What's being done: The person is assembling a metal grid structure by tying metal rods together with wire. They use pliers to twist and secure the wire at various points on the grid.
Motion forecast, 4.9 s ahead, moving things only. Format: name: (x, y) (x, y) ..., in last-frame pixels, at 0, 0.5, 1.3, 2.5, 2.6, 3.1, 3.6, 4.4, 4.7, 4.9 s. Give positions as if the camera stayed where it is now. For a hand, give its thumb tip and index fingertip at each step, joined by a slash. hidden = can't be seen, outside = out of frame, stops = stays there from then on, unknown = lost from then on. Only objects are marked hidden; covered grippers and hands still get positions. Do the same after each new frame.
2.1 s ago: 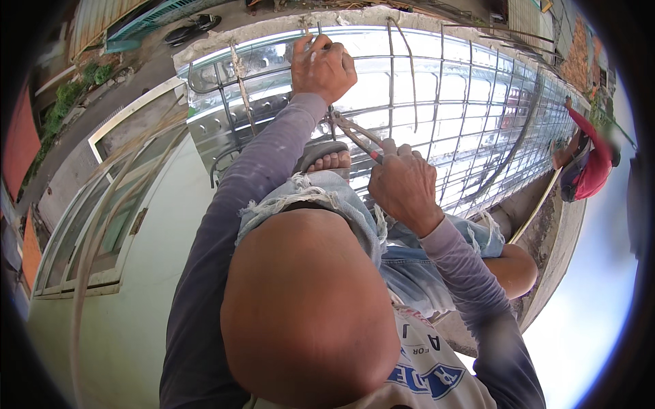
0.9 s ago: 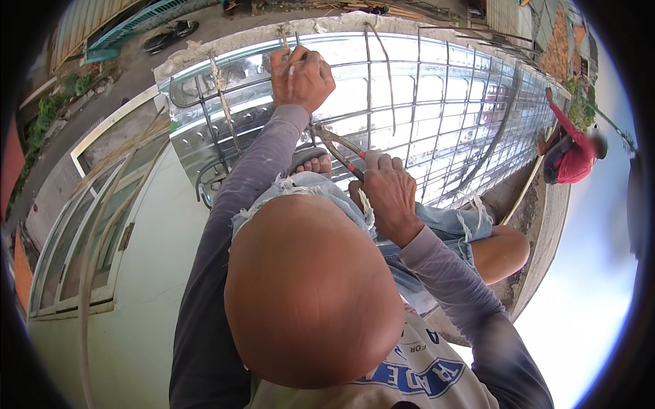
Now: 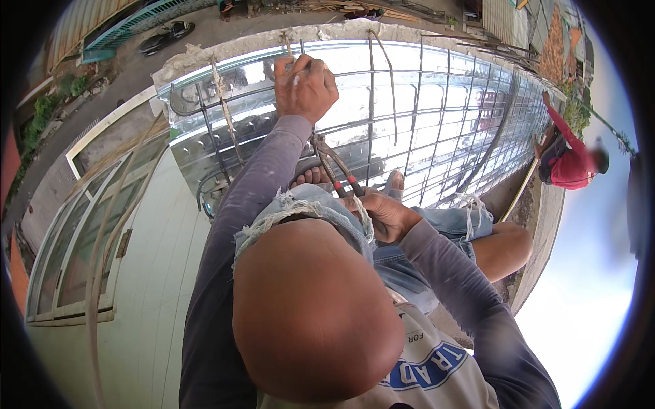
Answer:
red-handled pliers: (337, 168) (337, 164) (336, 168) (333, 169) (345, 165) (340, 165) (336, 164) (343, 207) (346, 188) (339, 188)
left hand: (324, 72)/(322, 72) (323, 72)/(321, 71) (324, 70)/(321, 71) (325, 71)/(322, 71) (325, 72)/(321, 73) (324, 69)/(320, 68) (320, 72)/(319, 71) (317, 68)/(317, 71) (311, 66)/(310, 68) (309, 66)/(308, 67)
right hand: (341, 202)/(336, 197) (346, 204)/(351, 201) (339, 203)/(340, 191) (339, 205)/(332, 206) (355, 200)/(363, 186) (352, 200)/(357, 189) (345, 184)/(339, 196) (358, 226)/(349, 206) (350, 214)/(349, 195) (342, 217)/(342, 197)

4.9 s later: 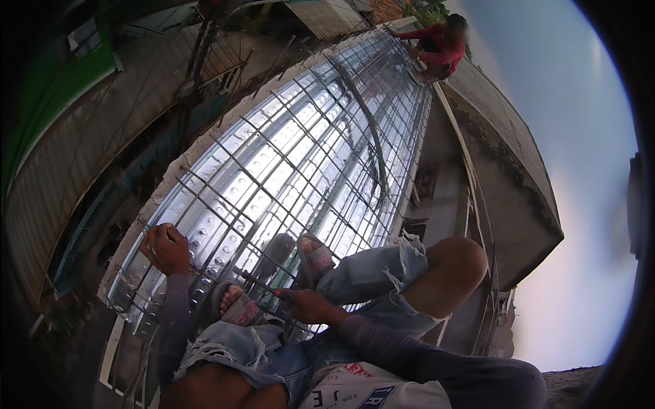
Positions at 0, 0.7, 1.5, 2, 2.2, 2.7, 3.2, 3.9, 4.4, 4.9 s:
red-handled pliers: (266, 287) (268, 306) (279, 308) (275, 304) (276, 306) (277, 293) (278, 286) (287, 222) (288, 234) (288, 234)
left hand: (168, 227)/(170, 228) (182, 256)/(178, 240) (200, 274)/(194, 269) (207, 270)/(194, 267) (207, 265)/(196, 265) (205, 266)/(200, 263) (199, 256)/(196, 257) (193, 210)/(185, 203) (190, 208)/(187, 209) (202, 210)/(194, 200)
right hand: (287, 305)/(276, 290) (287, 320)/(279, 309) (297, 319)/(288, 310) (295, 317)/(285, 306) (297, 316)/(285, 305) (294, 309)/(290, 302) (291, 301)/(290, 293) (294, 239)/(296, 228) (218, 187)/(219, 164) (214, 201)/(214, 173)

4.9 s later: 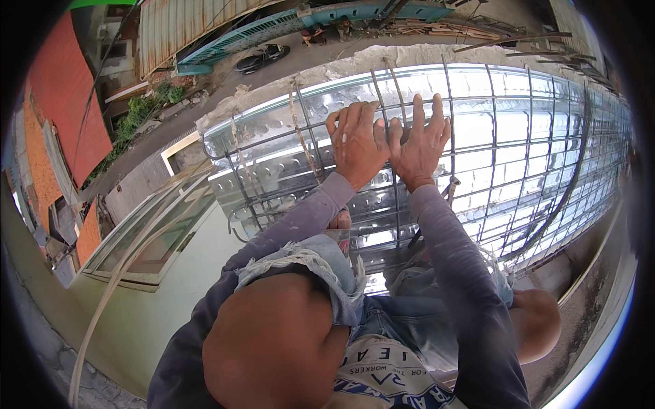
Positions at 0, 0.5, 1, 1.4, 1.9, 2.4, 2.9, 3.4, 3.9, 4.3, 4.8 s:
thin tie wire strand: hidden hidden hidden hidden (531, 232) (526, 256) (540, 250) (562, 253) (608, 259) hidden (549, 5)
left hand: (378, 123)/(377, 106) (405, 211)/(411, 203) (367, 166)/(364, 165) (342, 121)/(334, 117) (332, 108)/(329, 103) (322, 126)/(324, 120) (311, 122)/(310, 114) (285, 117)/(286, 109) (392, 74)/(386, 64) unknown
right hand: (397, 122)/(419, 96) (416, 118)/(427, 94) (584, 207)/(583, 202) (536, 230)/(533, 236) (537, 229)/(533, 233) (533, 256)/(531, 256) (545, 256)/(542, 256) (477, 319)/(473, 321) (544, 354)/(542, 351) unknown

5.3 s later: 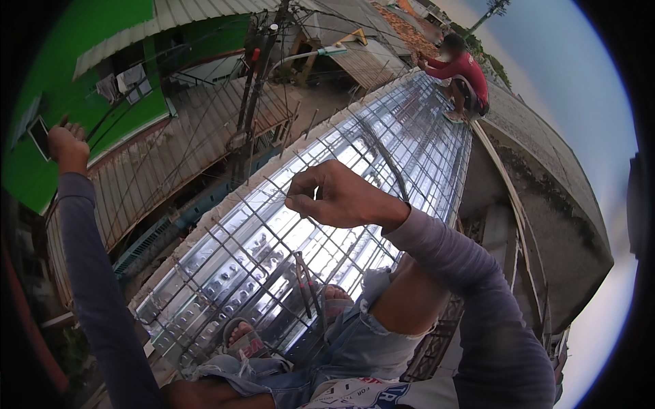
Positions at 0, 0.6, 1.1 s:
thin tie wire strand: (189, 164) (181, 207) (186, 197)
left hand: (59, 128)/(65, 117) (57, 157)/(62, 149) (47, 171)/(50, 161)
right hand: (294, 205)/(304, 212) (297, 268)/(304, 267) (293, 212)/(312, 225)

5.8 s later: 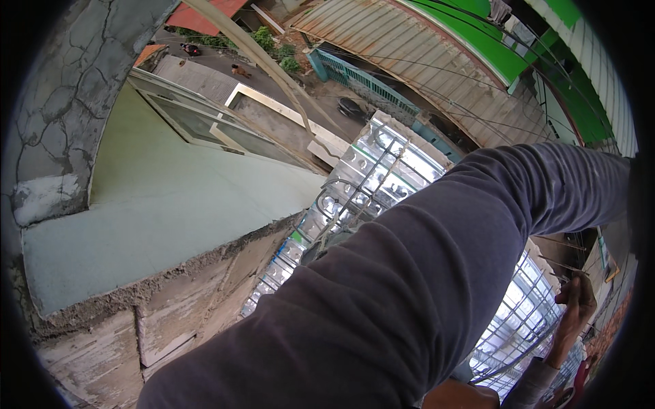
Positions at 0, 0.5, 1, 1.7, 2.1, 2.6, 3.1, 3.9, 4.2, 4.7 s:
thin tie wire strand: (573, 256) (596, 250) (589, 260) (604, 268) (607, 272) (600, 262) (603, 246) (598, 261) (600, 257) (613, 265)
right hand: (575, 281)/(572, 273) (593, 282)/(596, 269) (581, 280)/(578, 265) (580, 280)/(580, 277) (596, 300)/(593, 296) (581, 283)/(582, 285) (587, 271)/(584, 274) (584, 268)/(571, 272) (582, 269)/(570, 273) (598, 283)/(594, 272)

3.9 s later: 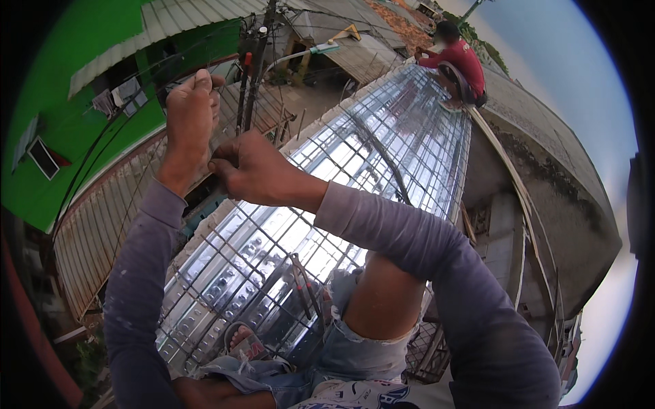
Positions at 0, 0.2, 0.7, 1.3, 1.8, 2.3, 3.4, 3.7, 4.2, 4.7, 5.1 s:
thin tie wire strand: (210, 138) (205, 135) (213, 110) (216, 119) (217, 104) (232, 101) (223, 100) (224, 92) (224, 112) (239, 180) (224, 220)
left hand: (208, 71)/(223, 79) (187, 70)/(201, 74) (200, 60)/(214, 67) (203, 61)/(217, 72) (203, 62)/(222, 68) (224, 67)/(240, 75) (214, 65)/(227, 78) (210, 64)/(219, 68) (216, 77)/(219, 84) (184, 170)/(184, 164) (207, 245)/(205, 247)
right hand: (213, 164)/(220, 180) (213, 167)/(220, 181) (232, 131)/(221, 142) (224, 129)/(219, 143) (231, 129)/(227, 136) (243, 124)/(238, 126) (239, 118)/(235, 121) (241, 114)/(235, 115) (235, 134)/(233, 140) (277, 176)/(270, 176) (256, 201)/(248, 202)

